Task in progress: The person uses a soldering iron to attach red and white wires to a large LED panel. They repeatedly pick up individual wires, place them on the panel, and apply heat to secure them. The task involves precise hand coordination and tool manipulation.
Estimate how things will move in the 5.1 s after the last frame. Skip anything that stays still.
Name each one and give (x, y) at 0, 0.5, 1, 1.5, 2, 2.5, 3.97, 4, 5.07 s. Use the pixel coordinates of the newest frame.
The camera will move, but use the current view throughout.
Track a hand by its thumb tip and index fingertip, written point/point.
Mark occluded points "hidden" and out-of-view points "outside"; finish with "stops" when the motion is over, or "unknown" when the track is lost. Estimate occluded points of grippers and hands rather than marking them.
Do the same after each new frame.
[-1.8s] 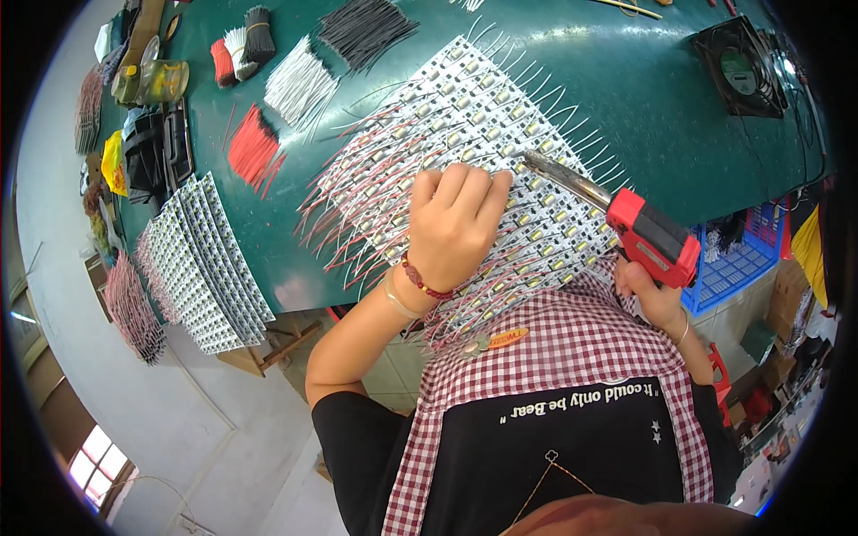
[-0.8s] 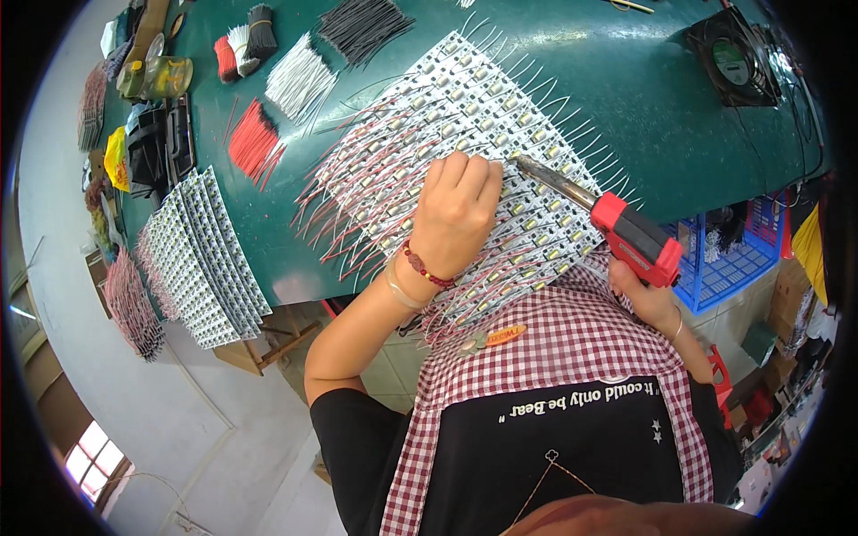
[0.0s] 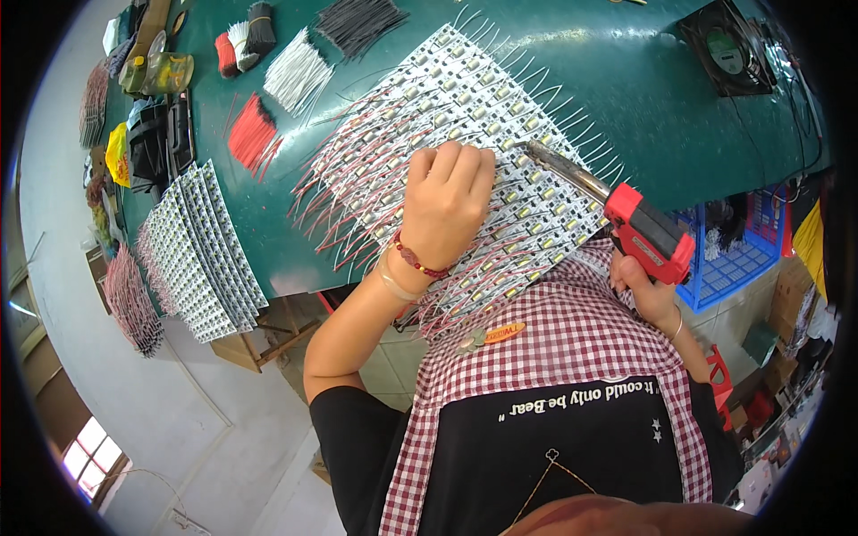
red soldering gun: (634, 220) (623, 230) (636, 230) (636, 245) (635, 249) (643, 253) (637, 253) (636, 252) (626, 264)
left hand: (480, 177)/(490, 154) (491, 191)/(505, 170) (491, 191)/(504, 171) (502, 203)/(517, 184) (503, 202)/(516, 185) (502, 209)/(517, 189) (506, 208)/(518, 191) (506, 208)/(517, 191) (509, 209)/(524, 196)
right hand: (616, 263)/(613, 256) (607, 275)/(606, 258) (620, 272)/(615, 264) (618, 285)/(616, 278) (614, 290)/(611, 281) (625, 289)/(618, 287) (615, 291)/(613, 292) (617, 289)/(614, 293) (606, 298)/(607, 289)

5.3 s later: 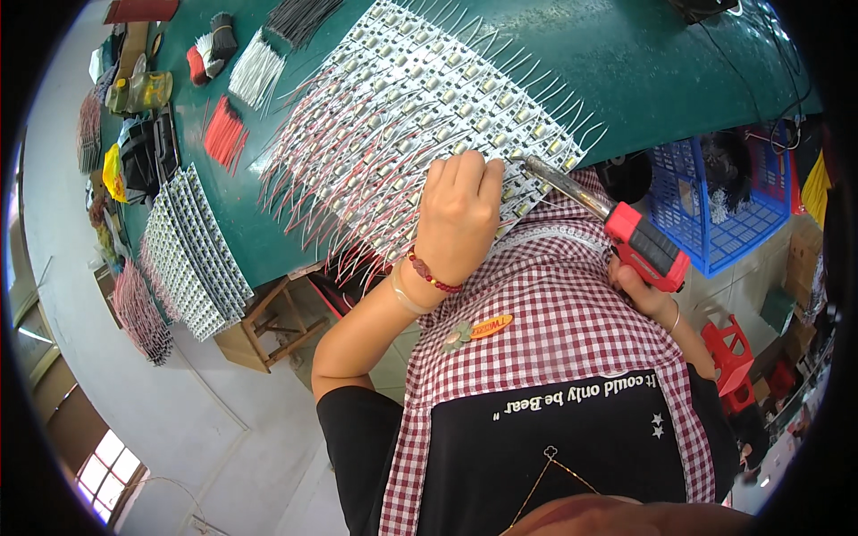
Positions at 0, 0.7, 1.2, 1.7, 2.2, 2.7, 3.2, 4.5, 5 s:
red soldering gun: (631, 236) (646, 220) (642, 205) (652, 180) (649, 172) (658, 162) (617, 131) (629, 237) (640, 238)
white wire: hidden hidden hidden hidden (261, 74) (327, 68) (470, 156) (501, 164) (504, 162)
left hand: (485, 179)/(499, 163) (484, 180)/(495, 162) (457, 124)/(454, 125) (407, 74)/(403, 74) (273, 81)/(268, 79) (310, 80)/(321, 72) (466, 176)/(480, 154) (478, 188)/(497, 170) (482, 187)/(501, 169)
right hand: (609, 273)/(609, 262) (626, 258)/(616, 225) (622, 246)/(615, 207) (636, 218)/(625, 184) (634, 212)/(623, 177) (644, 203)/(627, 165) (606, 182)/(587, 146) (612, 277)/(612, 267) (617, 278)/(615, 266)

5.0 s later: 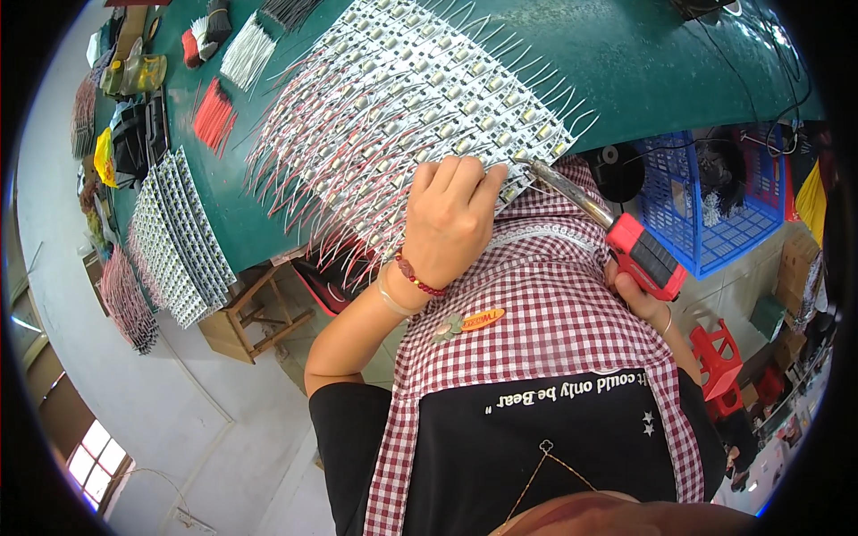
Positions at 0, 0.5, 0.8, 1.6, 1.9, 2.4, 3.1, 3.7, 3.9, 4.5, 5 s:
red soldering gun: (633, 244) (643, 245) (637, 254) (627, 251) (632, 253) (630, 252) (636, 251) (639, 252) (647, 248) (685, 105) (638, 19)
white wire: (507, 163) (420, 184) (512, 178) (506, 177) (505, 173) (504, 175) (505, 173) (507, 173) (506, 174) hidden hidden
left hand: (483, 187)/(504, 170) (429, 216)/(441, 184) (497, 196)/(514, 181) (491, 193)/(506, 180) (489, 191)/(507, 176) (490, 191)/(507, 178) (493, 191)/(508, 176) (494, 193)/(509, 178) (495, 193)/(510, 178) (489, 214)/(503, 187) (234, 128)/(221, 119)
right hand: (608, 282)/(607, 271) (615, 284)/(613, 279) (612, 289)/(612, 282) (604, 286)/(606, 280) (606, 288)/(606, 279) (606, 287)/(606, 280) (607, 289)/(608, 282) (610, 286)/(610, 280) (619, 284)/(613, 277) (689, 138)/(640, 108) (649, 50)/(603, 30)

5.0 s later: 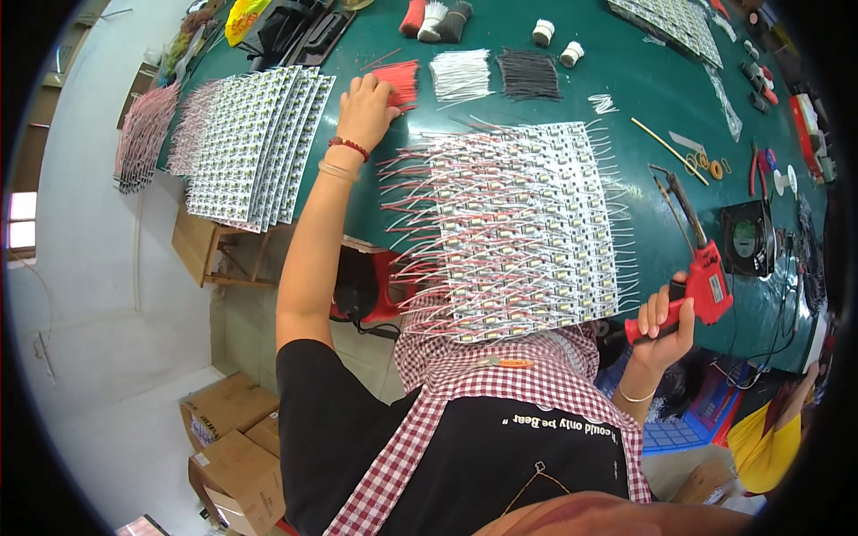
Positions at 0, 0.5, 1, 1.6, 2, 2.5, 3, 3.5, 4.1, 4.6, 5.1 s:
red soldering gun: (701, 279) (730, 279) (740, 286) (740, 268) (741, 276) (737, 273) (685, 206) (660, 232) (649, 243) (684, 245) (666, 219)
bunch of red wires: hidden (388, 93) (368, 101) (376, 98) (392, 90) (388, 88) (587, 238) (610, 264) (605, 274) (594, 220) (562, 151)
left hand: (396, 111)/(394, 96) (402, 103)/(400, 96) (363, 92)/(375, 93) (372, 95)/(383, 94) (395, 94)/(399, 94) (392, 85)/(399, 82) (591, 232)/(592, 234) (605, 267)/(607, 267) (600, 275)/(604, 270) (577, 213)/(586, 212) (542, 149)/(564, 145)
right hand: (694, 298)/(680, 272) (720, 295)/(708, 267) (727, 301)/(717, 270) (727, 287)/(714, 257) (725, 294)/(712, 264) (722, 295)/(710, 263) (630, 246)/(646, 220) (621, 270)/(642, 243) (613, 280)/(634, 254) (640, 274)/(653, 246) (647, 246)/(643, 254)

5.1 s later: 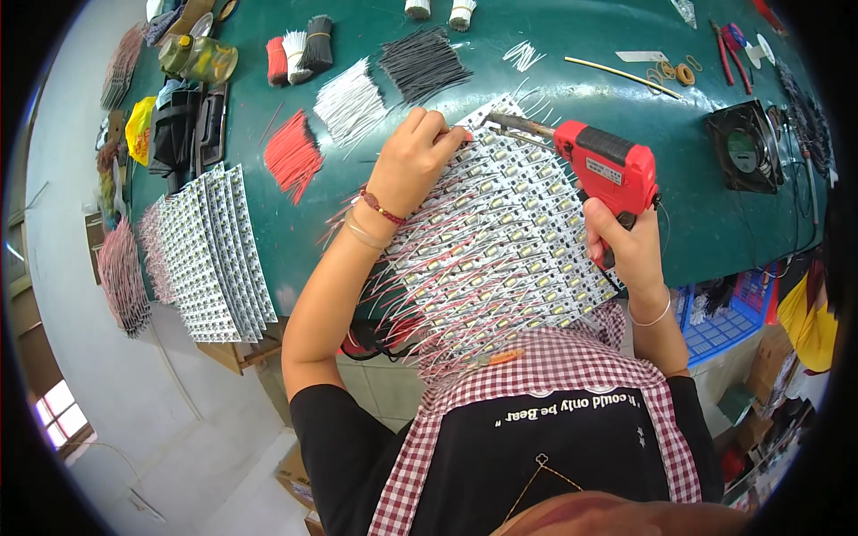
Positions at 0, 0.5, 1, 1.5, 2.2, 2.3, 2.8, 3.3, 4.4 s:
red soldering gun: (597, 161) (582, 178) (589, 176) (599, 177) (605, 199) (604, 200) (606, 202) (613, 202) (607, 225)
bunch of red wires: (465, 138) (472, 142) (471, 143) (473, 146) (485, 160) (485, 160) (484, 161) (486, 161) (497, 179)
left hand: (445, 146)/(463, 132) (455, 152)/(466, 141) (458, 153)/(465, 144) (462, 155)/(467, 144) (466, 171)/(476, 160) (467, 171)/(476, 160) (470, 172)/(475, 162) (472, 173)/(478, 160) (483, 189)/(493, 174)
right hand: (585, 201)/(587, 205) (568, 222)/(575, 222) (573, 222)/(580, 221) (581, 223)/(589, 219) (589, 242)/(595, 241) (587, 243)/(593, 240) (591, 240)/(592, 246) (596, 245)/(597, 232) (588, 266)/(592, 253)

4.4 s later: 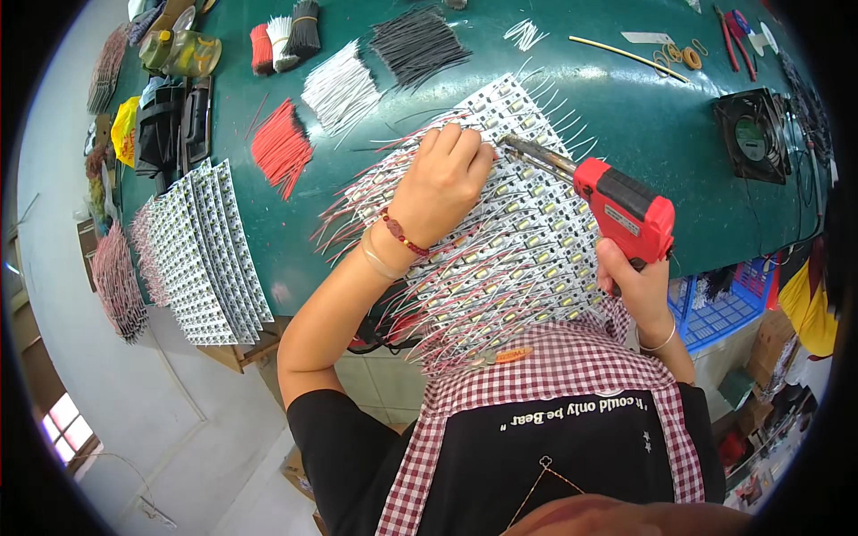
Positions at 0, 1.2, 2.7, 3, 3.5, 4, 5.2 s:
red soldering gun: (611, 201) (610, 202) (620, 224) (614, 225) (634, 226) (605, 227) (631, 244)
bunch of red wires: (493, 155) (491, 154) (503, 167) (503, 168) (503, 165) (503, 165) (512, 178)
left hand: (479, 166)/(489, 150) (477, 169)/(487, 150) (491, 177)/(500, 163) (492, 177)/(500, 165) (490, 178)/(496, 165) (488, 179)/(497, 163) (488, 188)/(505, 172)
right hand: (594, 245)/(597, 231) (596, 241)/(598, 237) (606, 257)/(604, 262) (597, 266)/(600, 258) (611, 267)/(610, 249) (585, 272)/(593, 254) (611, 281)/(608, 256)

